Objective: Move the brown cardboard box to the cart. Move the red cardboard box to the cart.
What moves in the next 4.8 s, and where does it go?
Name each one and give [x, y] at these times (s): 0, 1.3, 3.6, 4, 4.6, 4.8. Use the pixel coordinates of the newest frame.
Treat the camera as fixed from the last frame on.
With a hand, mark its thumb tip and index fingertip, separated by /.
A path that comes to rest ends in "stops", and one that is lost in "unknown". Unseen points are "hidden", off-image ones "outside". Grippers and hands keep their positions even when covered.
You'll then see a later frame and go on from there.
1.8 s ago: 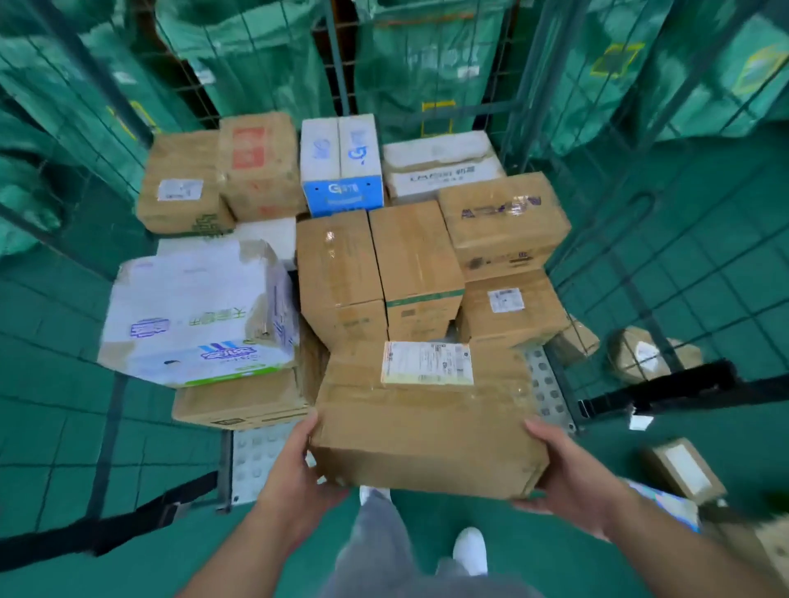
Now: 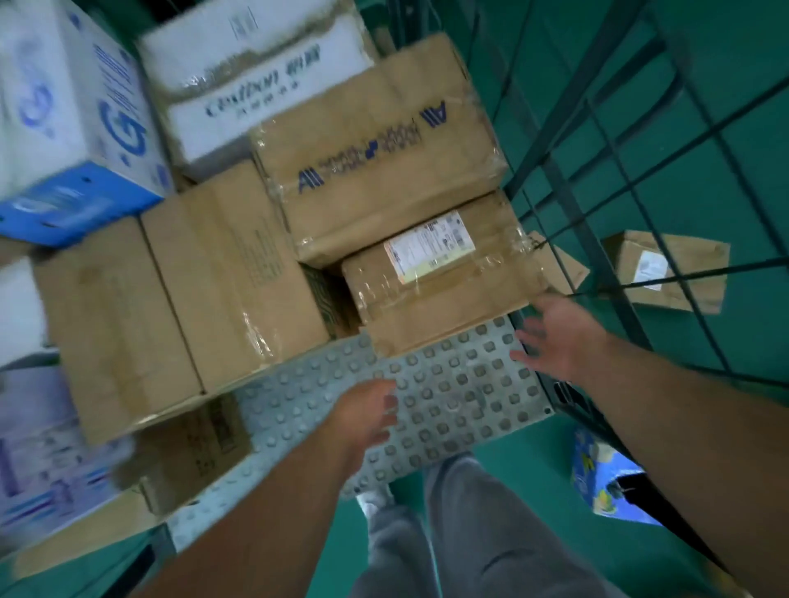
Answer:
left hand: [396, 381]/[399, 389] outside unknown
right hand: [525, 300]/[521, 301] outside unknown

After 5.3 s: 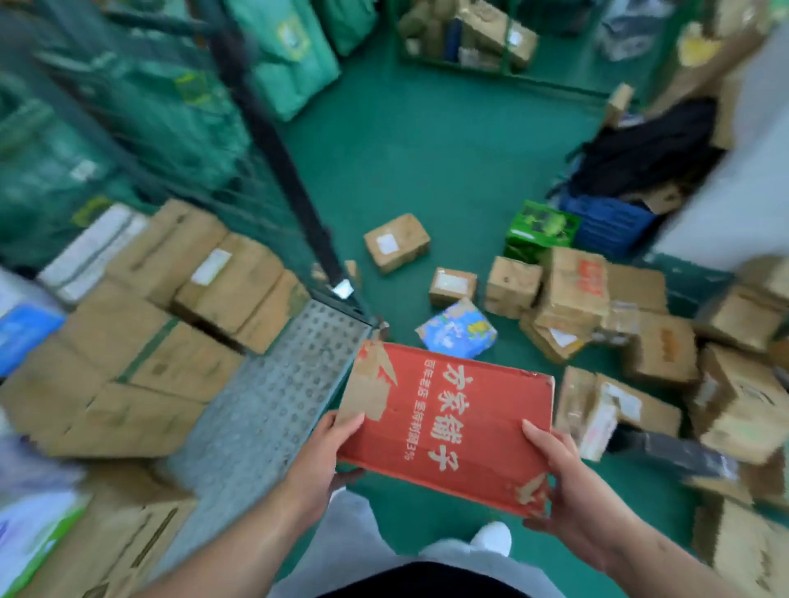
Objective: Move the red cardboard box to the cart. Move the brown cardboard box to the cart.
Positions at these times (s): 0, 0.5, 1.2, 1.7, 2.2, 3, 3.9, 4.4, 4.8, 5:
red cardboard box with white lettering: [446, 425] [137, 373] [83, 278] [67, 188] [101, 185] [96, 186] [97, 189] [97, 189] hidden hidden
left hand: [360, 415]/[362, 412] [27, 423]/[35, 408] outside [82, 219]/[82, 220] [101, 214]/[93, 210] [160, 241]/[127, 236] [163, 285]/[168, 289] [196, 304]/[197, 309] [306, 337]/[307, 345] [417, 378]/[415, 387]
right hand: [522, 430]/[518, 428] [114, 424]/[169, 367] [86, 250]/[122, 257] [101, 180]/[106, 182] [133, 186]/[122, 174] [102, 179]/[135, 177] [201, 277]/[202, 284] [249, 287]/[242, 290] [388, 354]/[385, 354] [502, 437]/[494, 435]

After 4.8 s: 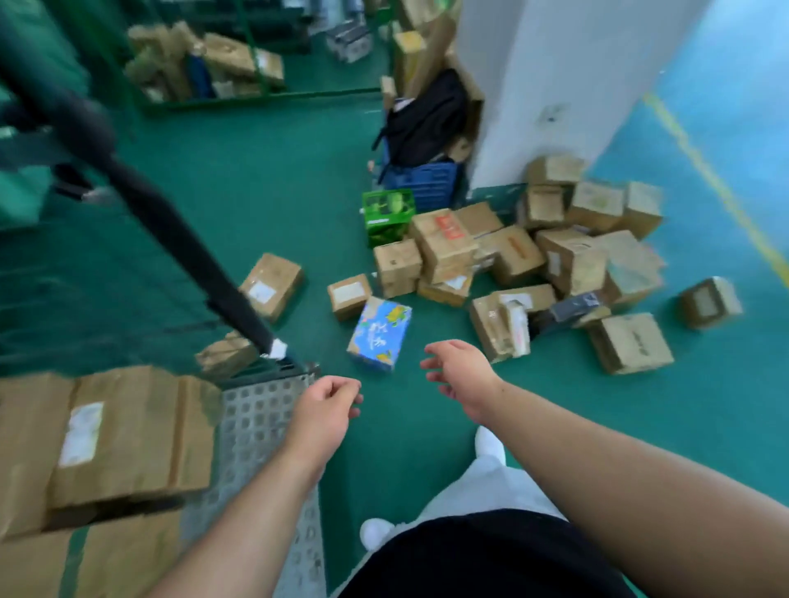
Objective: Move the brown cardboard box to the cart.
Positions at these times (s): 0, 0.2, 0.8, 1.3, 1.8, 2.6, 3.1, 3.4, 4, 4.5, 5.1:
brown cardboard box with orange tape and teal print: [631, 265] [631, 265] [631, 265] [631, 265] [631, 265] [631, 265] [631, 265] [677, 251] outside outside outside
left hand: [354, 386]/[361, 392] [475, 349]/[479, 357] [731, 295]/[728, 306] [788, 278]/[786, 285] [780, 198]/[774, 207] [712, 250]/[703, 260] unknown
right hand: [434, 350]/[427, 353] [556, 350]/[547, 354] outside/[785, 346] outside outside [785, 263]/[773, 271] unknown

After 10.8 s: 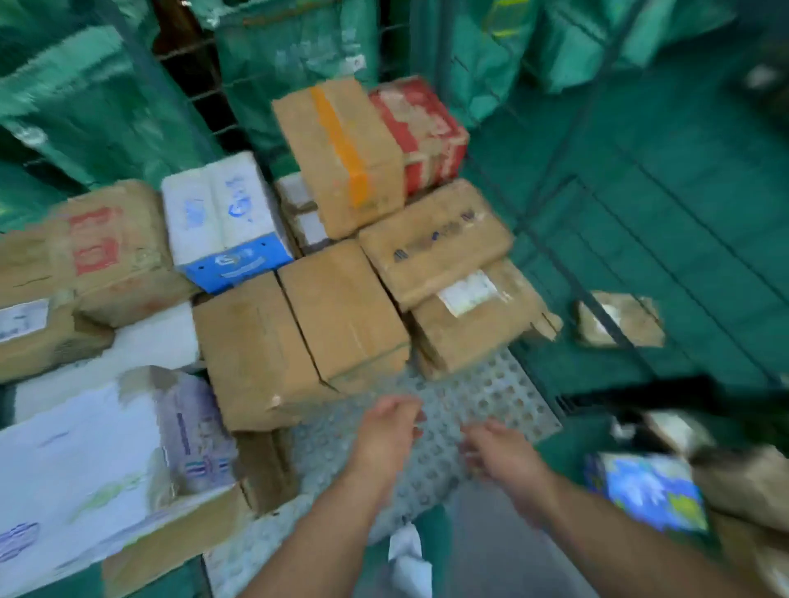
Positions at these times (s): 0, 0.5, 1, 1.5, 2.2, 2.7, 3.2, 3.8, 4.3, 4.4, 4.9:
left hand: [415, 401]/[422, 407] outside outside outside outside outside outside outside outside outside outside
right hand: [463, 429]/[456, 442] outside outside outside outside outside outside outside outside outside outside

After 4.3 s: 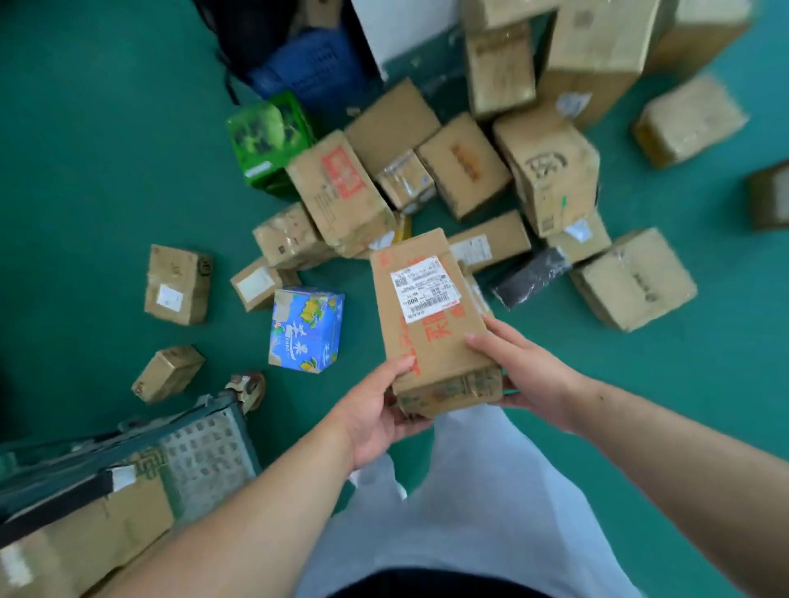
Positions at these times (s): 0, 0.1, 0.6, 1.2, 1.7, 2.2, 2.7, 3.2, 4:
slim brown cardboard box with label and red print: [434, 321] [409, 330] [166, 557] outside outside outside outside outside outside
left hand: [415, 363]/[429, 368] [388, 378]/[407, 380] outside outside outside outside outside outside outside
right hand: [466, 338]/[463, 315] [436, 353]/[435, 319] outside/[178, 543] outside outside outside outside outside outside

